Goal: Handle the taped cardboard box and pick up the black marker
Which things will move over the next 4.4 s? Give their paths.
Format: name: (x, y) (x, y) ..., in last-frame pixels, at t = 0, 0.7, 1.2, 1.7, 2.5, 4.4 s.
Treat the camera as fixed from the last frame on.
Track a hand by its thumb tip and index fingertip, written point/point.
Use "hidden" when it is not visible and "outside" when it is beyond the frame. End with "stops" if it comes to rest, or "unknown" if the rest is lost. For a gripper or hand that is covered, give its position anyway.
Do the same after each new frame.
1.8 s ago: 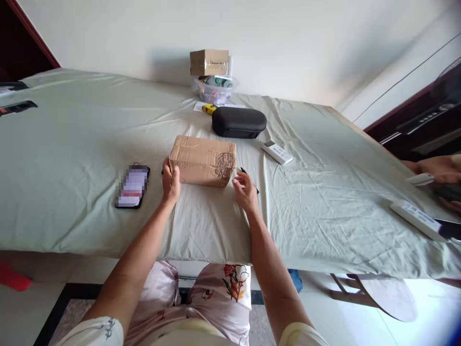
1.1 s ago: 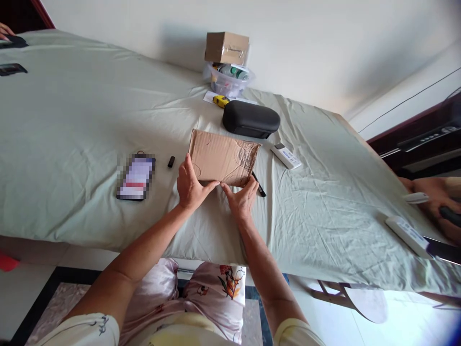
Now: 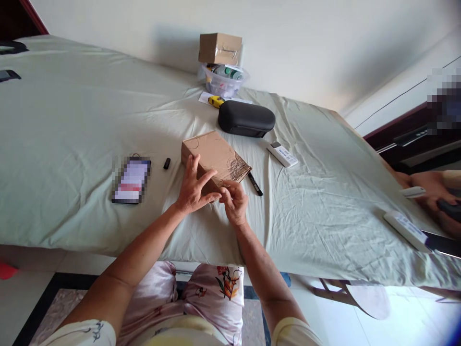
left hand: (221, 195)/(215, 173) (202, 181)/(207, 175) (199, 178)/(196, 165) (208, 183)/(195, 174) (204, 176)/(184, 155) unknown
right hand: (221, 187)/(220, 183) (245, 175)/(243, 177) (227, 185)/(229, 186) (215, 183)/(229, 185) (218, 186)/(216, 192) (224, 181)/(232, 183)

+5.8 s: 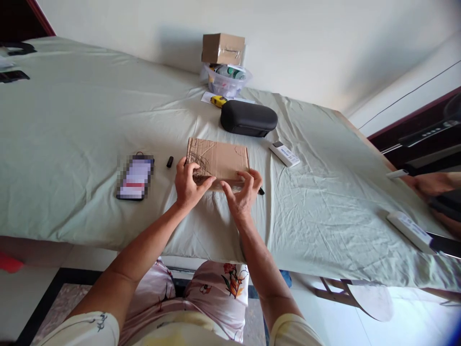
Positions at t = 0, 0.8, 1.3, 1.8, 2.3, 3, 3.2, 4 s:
left hand: (214, 176)/(199, 167) (204, 169)/(196, 163) (201, 169)/(199, 155) (229, 196)/(219, 170) (224, 197)/(220, 180) (220, 196)/(221, 173) (217, 200)/(225, 172) (219, 188)/(213, 162)
right hand: (223, 180)/(238, 171) (246, 176)/(244, 175) (230, 186)/(231, 183) (229, 181)/(235, 175) (258, 171)/(255, 179) (243, 182)/(240, 179) (241, 184)/(237, 184) (240, 177)/(246, 173)

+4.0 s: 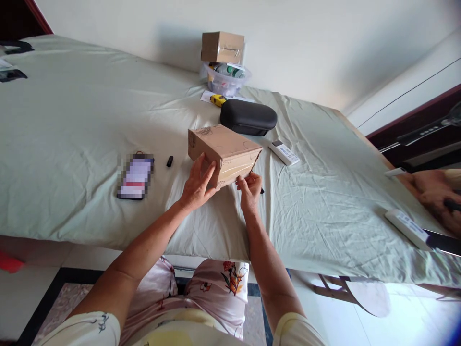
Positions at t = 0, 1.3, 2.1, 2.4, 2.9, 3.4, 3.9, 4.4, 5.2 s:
left hand: (219, 187)/(213, 161) (225, 196)/(231, 189) (193, 160)/(187, 166) (196, 168)/(186, 167) (192, 174)/(188, 170) (212, 177)/(186, 160) (209, 170)/(186, 156) (203, 175)/(185, 156) (195, 166)/(189, 159)

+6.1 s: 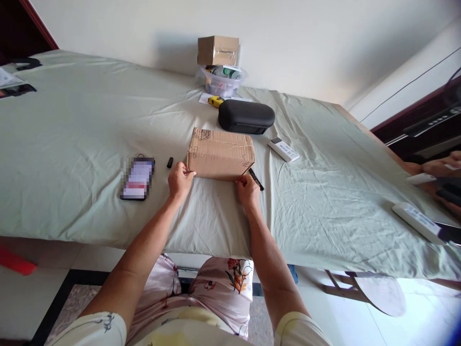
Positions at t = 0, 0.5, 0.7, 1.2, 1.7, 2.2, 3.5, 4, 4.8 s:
taped cardboard box with scribbles: (220, 154) (219, 154) (220, 155) (218, 154) (218, 153) (219, 154) (216, 159) stops
left hand: (192, 172)/(186, 171) (192, 173)/(187, 170) (202, 178)/(187, 163) (210, 179)/(181, 156) (202, 176)/(182, 158) (189, 174)/(184, 161) (193, 166)/(181, 154) (191, 164)/(175, 146) (193, 165)/(176, 149)
right hand: (238, 181)/(237, 179) (235, 182)/(237, 178) (224, 182)/(237, 176) (215, 179)/(245, 166) (228, 180)/(239, 165) (238, 183)/(237, 169) (242, 170)/(247, 155) (242, 173)/(241, 160) (244, 171)/(248, 157)

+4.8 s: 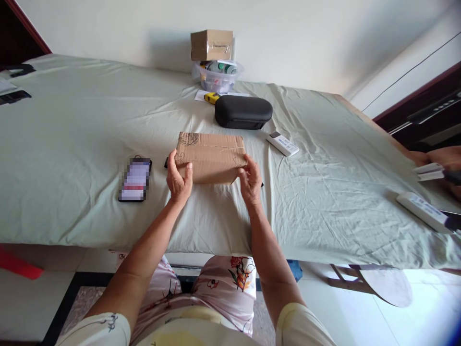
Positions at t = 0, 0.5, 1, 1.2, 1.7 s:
black marker: (262, 185) (251, 171) (277, 165) (266, 182) (250, 185)
left hand: (189, 164)/(172, 149) (189, 165)/(188, 151) stops
right hand: (242, 167)/(245, 153) (254, 178)/(248, 168) (268, 169)/(271, 156) (263, 182)/(260, 176) (247, 177)/(244, 181)

